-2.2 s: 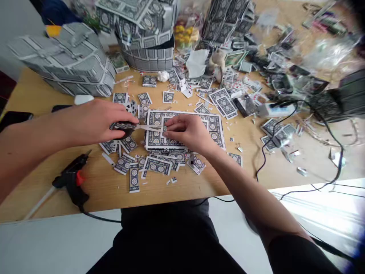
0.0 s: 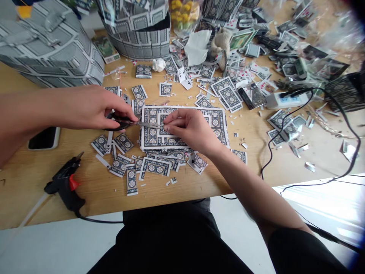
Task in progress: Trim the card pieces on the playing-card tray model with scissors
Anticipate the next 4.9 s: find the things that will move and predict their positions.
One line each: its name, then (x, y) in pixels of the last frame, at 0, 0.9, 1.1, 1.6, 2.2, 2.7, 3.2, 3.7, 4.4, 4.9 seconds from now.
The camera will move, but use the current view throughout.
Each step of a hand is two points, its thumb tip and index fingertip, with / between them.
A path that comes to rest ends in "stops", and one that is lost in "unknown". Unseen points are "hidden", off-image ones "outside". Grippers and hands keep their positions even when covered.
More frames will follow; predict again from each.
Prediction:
black-handled scissors: hidden (134, 126) (134, 126) (133, 124) (131, 122) (124, 125) (126, 128) (133, 128) (135, 127) (137, 127)
right hand: (163, 129)/(165, 125) (164, 130)/(165, 126) (164, 130)/(165, 126) (165, 130)/(166, 127) (164, 129)/(167, 125) (164, 127)/(165, 125) (163, 132)/(161, 132) (168, 130)/(163, 133) (168, 132)/(163, 129) (162, 135)/(165, 123)

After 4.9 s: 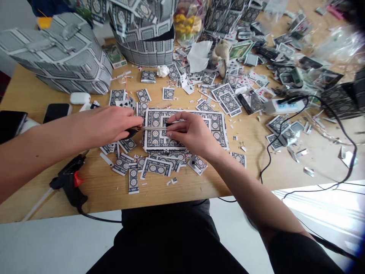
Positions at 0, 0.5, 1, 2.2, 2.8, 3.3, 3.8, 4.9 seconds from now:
left hand: (128, 133)/(137, 131) (128, 131)/(136, 129) (127, 128)/(135, 132) (138, 144)/(133, 128) (127, 128)/(132, 130) (122, 128)/(134, 127) (124, 130)/(133, 129) (126, 129)/(133, 129)

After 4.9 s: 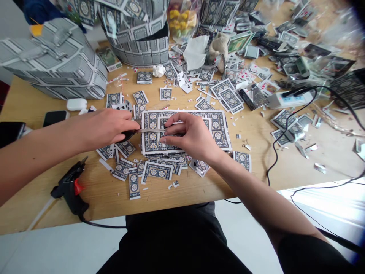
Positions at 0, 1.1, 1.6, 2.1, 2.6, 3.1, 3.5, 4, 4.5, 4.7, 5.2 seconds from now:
black-handled scissors: (138, 130) (139, 132) (140, 134) (140, 135) (121, 131) (126, 132) (123, 135) (121, 137) (115, 142) (122, 138) (121, 134)
left hand: (124, 134)/(131, 133) (123, 133)/(131, 135) (118, 134)/(132, 140) (119, 137)/(132, 141) (122, 140)/(119, 130) (131, 143)/(122, 136) (126, 144)/(119, 141) (123, 148)/(118, 143) (112, 158)/(122, 150) (118, 153)/(126, 148) (118, 148)/(126, 145)
right hand: (157, 142)/(167, 128) (157, 143)/(167, 128) (155, 144)/(167, 126) (157, 142)/(167, 128) (160, 135)/(166, 128) (156, 136)/(166, 125) (158, 136)/(165, 127) (160, 134)/(164, 129) (161, 135)/(161, 125) (158, 135)/(161, 124) (157, 134)/(159, 127)

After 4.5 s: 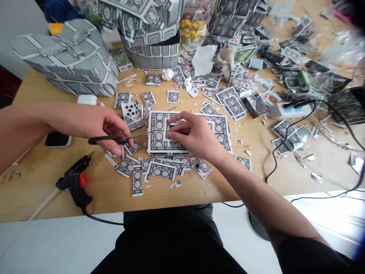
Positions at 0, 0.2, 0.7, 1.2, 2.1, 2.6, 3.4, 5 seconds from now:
black-handled scissors: (124, 139) (131, 135) (130, 132) (134, 130) (139, 130) (139, 130) (140, 130) (109, 132)
left hand: (121, 153)/(129, 147) (128, 149)/(133, 145) (127, 144)/(132, 142) (131, 141)/(134, 140) (136, 142)/(137, 141) (139, 140)/(138, 137) (138, 142)/(139, 142) (115, 140)/(107, 136)
right hand: (168, 135)/(169, 125) (166, 135)/(169, 124) (166, 134)/(167, 127) (165, 133)/(167, 127) (162, 136)/(167, 128) (162, 136)/(167, 128) (162, 136)/(167, 128) (167, 133)/(165, 133)

